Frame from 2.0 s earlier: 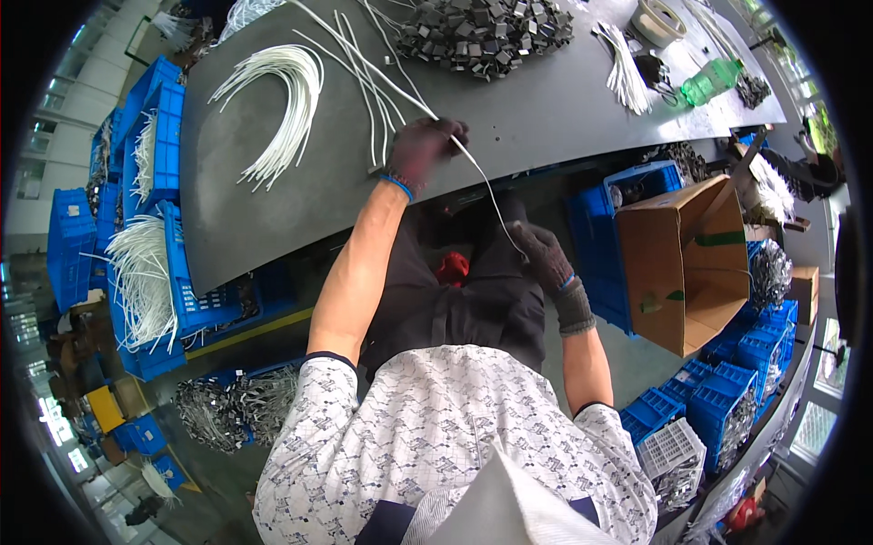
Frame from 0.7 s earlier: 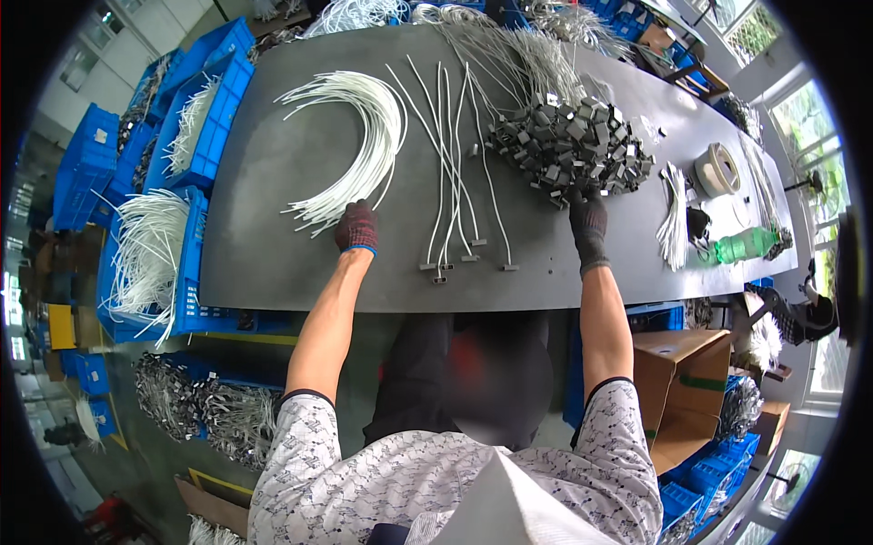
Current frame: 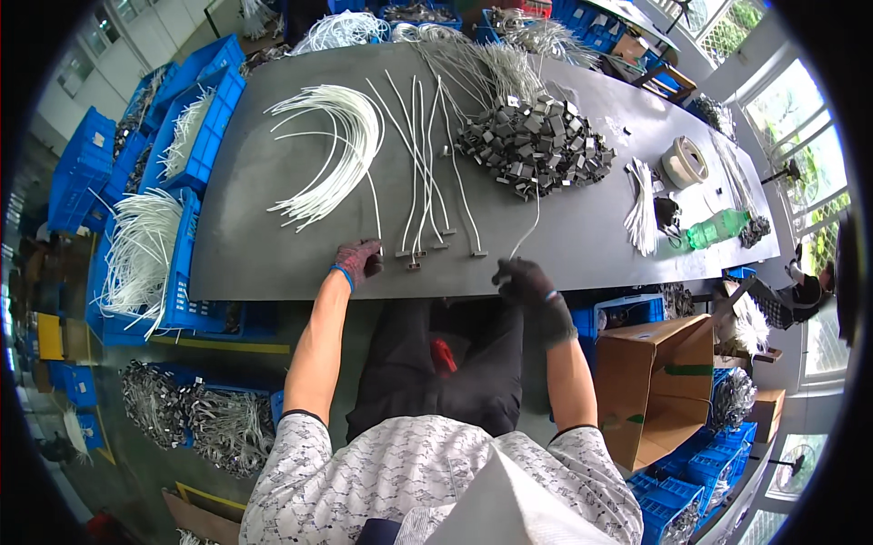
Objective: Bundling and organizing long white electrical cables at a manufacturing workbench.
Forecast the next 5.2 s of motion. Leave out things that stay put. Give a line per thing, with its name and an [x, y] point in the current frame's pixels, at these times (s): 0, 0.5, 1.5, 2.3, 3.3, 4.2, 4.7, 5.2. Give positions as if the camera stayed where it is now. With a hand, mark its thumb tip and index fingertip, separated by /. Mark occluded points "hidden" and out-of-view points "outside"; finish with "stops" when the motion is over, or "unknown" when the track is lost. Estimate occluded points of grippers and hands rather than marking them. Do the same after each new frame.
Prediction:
white cable sleeve: [360, 147] [407, 173] [479, 133] [463, 170] [428, 145] hidden hidden hidden
thin wire with metal end block: [537, 211] [561, 307] [508, 312] [485, 202] [428, 145] hidden hidden hidden
white cable sleeve: hidden hidden hidden hidden hidden hidden [345, 195] [362, 176]
left hand: [378, 241]/[378, 246] [492, 237]/[493, 237] [506, 249]/[507, 250] [519, 300]/[520, 298] [427, 232]/[422, 234] [322, 226]/[316, 225] [355, 256]/[355, 255] [370, 244]/[372, 244]
right hand: [510, 263]/[503, 271] [529, 417]/[528, 418] [523, 413]/[522, 412] [514, 336]/[515, 317] [449, 248]/[460, 245] [552, 168]/[565, 159] [545, 160]/[556, 160] [536, 376]/[535, 375]

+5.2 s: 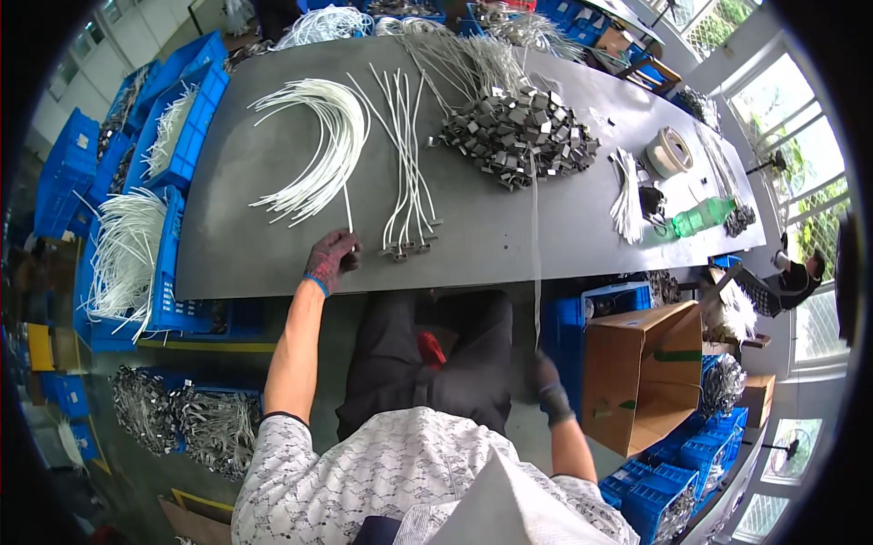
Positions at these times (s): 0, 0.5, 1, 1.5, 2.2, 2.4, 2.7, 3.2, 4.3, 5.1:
white cable sleeve: [342, 170] [420, 135] [407, 129] [479, 153] [461, 171] [434, 159] [412, 159] hidden hidden hidden
thin wire with metal end block: [536, 238] [493, 279] [490, 295] [516, 290] [465, 182] [434, 159] [412, 159] hidden hidden hidden
white cable sleeve: hidden hidden hidden hidden hidden hidden hidden hidden [345, 170] [426, 104]
thin wire with metal end block: hidden hidden hidden hidden hidden hidden hidden hidden [523, 314] [514, 273]
left hand: [352, 237]/[354, 237] [497, 230]/[498, 231] [482, 201]/[482, 204] [512, 269]/[511, 276] [491, 276]/[487, 279] [463, 249]/[460, 254] [386, 222]/[383, 217] [303, 223]/[300, 222] [343, 242]/[344, 244] [514, 181]/[513, 181]
right hand: [524, 364]/[524, 363] [516, 387]/[514, 388] [519, 396]/[518, 397] [528, 316]/[516, 312] [486, 290]/[492, 266] [486, 259]/[477, 253] [523, 198]/[541, 188] [519, 173]/[525, 163] [520, 428]/[517, 424] [515, 391]/[512, 389]

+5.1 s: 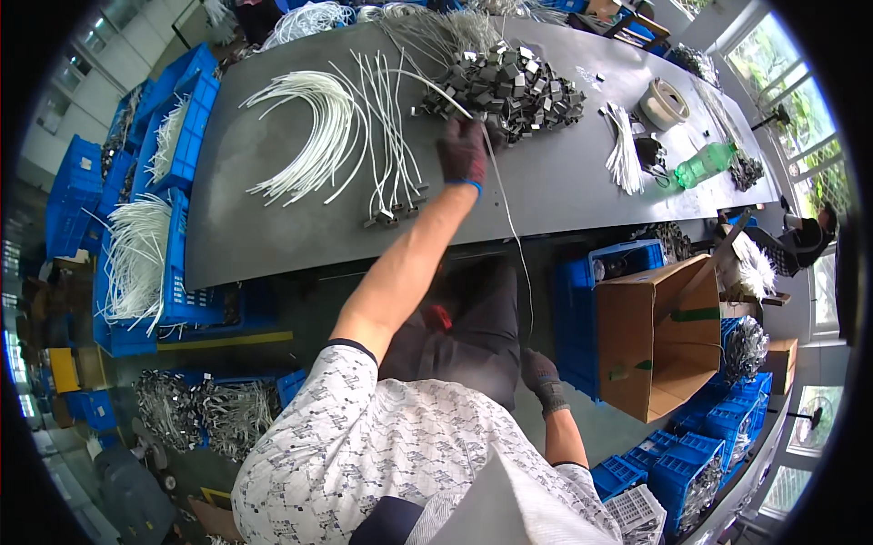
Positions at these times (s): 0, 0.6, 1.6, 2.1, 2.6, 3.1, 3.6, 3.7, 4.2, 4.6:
white cable sleeve: [398, 72] [453, 120] [404, 110] hidden hidden hidden hidden hidden hidden hidden
thin wire with metal end block: [516, 234] [518, 268] [404, 110] hidden hidden hidden hidden hidden hidden hidden
white cable sleeve: hidden hidden hidden hidden [365, 119] [375, 91] [416, 108] [388, 81] [459, 128] [398, 105]
thin wire with metal end block: hidden hidden hidden hidden [524, 234] [485, 230] [484, 250] [493, 258] [511, 267] [494, 257]
left hand: [493, 134]/[494, 134] [512, 232]/[514, 237] [449, 213]/[448, 211] [339, 203]/[337, 201] [389, 187]/[391, 185] [449, 126]/[453, 132] [468, 186]/[470, 188] [439, 149]/[442, 155] [492, 236]/[493, 237] [459, 190]/[460, 196]
right hand: [525, 356]/[522, 355] [519, 355]/[518, 354] [486, 192]/[481, 192] [508, 141]/[512, 138] [541, 363]/[539, 358] [527, 351]/[526, 349] [526, 371]/[530, 362] [537, 371]/[538, 373] [530, 354]/[531, 352] [542, 331]/[544, 327]

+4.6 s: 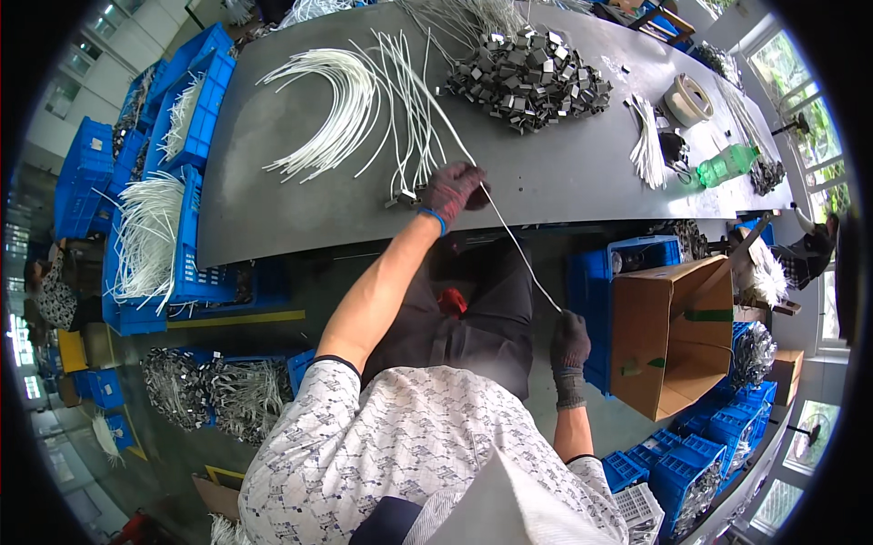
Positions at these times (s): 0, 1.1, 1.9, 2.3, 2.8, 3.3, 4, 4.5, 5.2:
white cable sleeve: [420, 84] [461, 93] [440, 85] [440, 85] hidden hidden hidden hidden hidden
thin wire with metal end block: [516, 243] [497, 217] [440, 85] [440, 85] hidden hidden hidden hidden hidden
white cable sleeve: hidden hidden [394, 97] [380, 95] [375, 92] [416, 81] [391, 50] [468, 96] [429, 113]
thin wire with metal end block: hidden hidden hidden [535, 142] [512, 146] [547, 184] [521, 219] [532, 256] [434, 120]
left hand: [482, 172]/[482, 179] [492, 186]/[496, 189] [412, 158]/[404, 158] [368, 182]/[366, 187] [406, 172]/[405, 173] [436, 176]/[438, 174] [465, 98]/[470, 102] [522, 206]/[522, 208] [505, 229]/[505, 228]
right hand: [560, 320]/[561, 316] [520, 263]/[506, 276] [521, 125]/[539, 111] [534, 161]/[542, 158] [491, 236]/[490, 237] [547, 311]/[553, 302] [546, 343]/[546, 342] [539, 353]/[537, 350] [499, 236]/[516, 208]

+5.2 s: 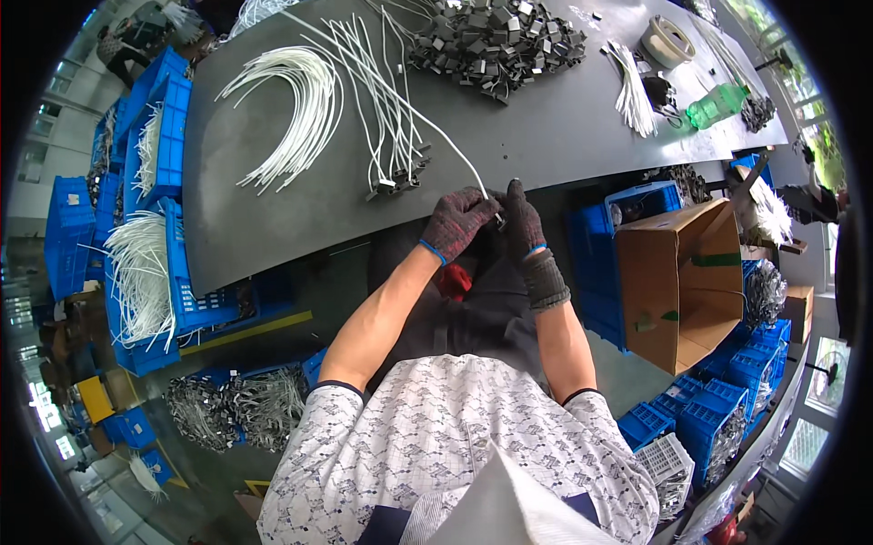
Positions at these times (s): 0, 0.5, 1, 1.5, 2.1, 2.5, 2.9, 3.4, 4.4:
white cable sleeve: [396, 95] [403, 79] hidden hidden hidden hidden hidden hidden hidden
thin wire with metal end block: [402, 101] [403, 79] hidden hidden hidden hidden hidden hidden hidden
white cable sleeve: hidden hidden [342, 106] [343, 127] [401, 106] [295, 103] [344, 106] [335, 114] [436, 76]
thin wire with metal end block: hidden hidden [518, 104] [533, 142] [541, 189] [503, 194] [519, 219] [508, 221] [509, 192]
left hand: [496, 205]/[496, 203] [328, 169]/[318, 167] [303, 199]/[299, 201] [381, 243]/[390, 233] [535, 173]/[537, 174] [435, 84]/[440, 90] [460, 106]/[464, 109] [451, 124]/[455, 133] [507, 166]/[514, 173]
right hand: [491, 212]/[505, 180] [503, 110]/[518, 99] [505, 120]/[518, 131] [551, 246]/[549, 245] [555, 311]/[553, 305] [560, 307]/[560, 310] [567, 329]/[566, 329] [563, 332]/[562, 332] [531, 243]/[522, 255]

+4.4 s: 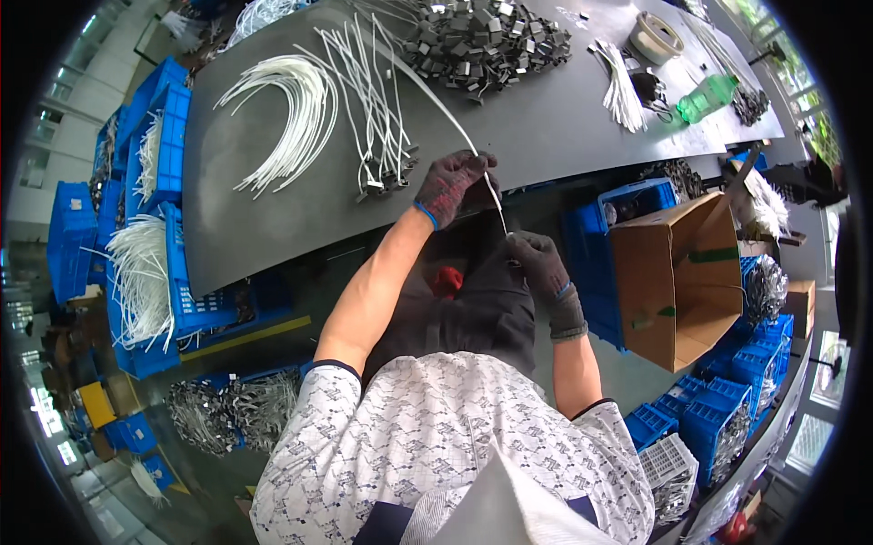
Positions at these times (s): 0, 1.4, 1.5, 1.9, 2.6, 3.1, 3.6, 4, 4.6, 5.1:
thin wire with metal end block: [491, 188] [405, 92] [405, 92] [405, 92] [405, 92] [405, 92] [405, 92] [405, 92] [405, 92] hidden
white cable sleeve: hidden [327, 115] [338, 118] [395, 79] [348, 33] [434, 68] [405, 85] hidden hidden hidden
thin wire with metal end block: hidden [498, 97] [510, 109] [539, 201] [499, 177] [516, 221] [415, 95] hidden hidden hidden
white cable sleeve: hidden [340, 119] [340, 119] [340, 119] [340, 119] [340, 119] [340, 119] [340, 119] [301, 127] [351, 73]
thin wire with metal end block: hidden hidden hidden hidden hidden hidden hidden hidden [494, 95] [537, 207]
left hand: [482, 160]/[491, 166] [308, 220]/[307, 223] [315, 226]/[318, 225] [457, 179]/[461, 178] [418, 59]/[422, 61] [509, 197]/[509, 197] [483, 191]/[486, 198] [383, 147]/[381, 154] [314, 205]/[313, 212] [422, 143]/[422, 151]
right hand: [511, 235]/[504, 248] [494, 142]/[492, 145] [518, 185]/[520, 178] [550, 334]/[549, 332] [546, 296]/[548, 297] [543, 296]/[542, 297] [486, 209]/[491, 189] [484, 109]/[504, 93] [489, 131]/[489, 135] [547, 333]/[548, 333]

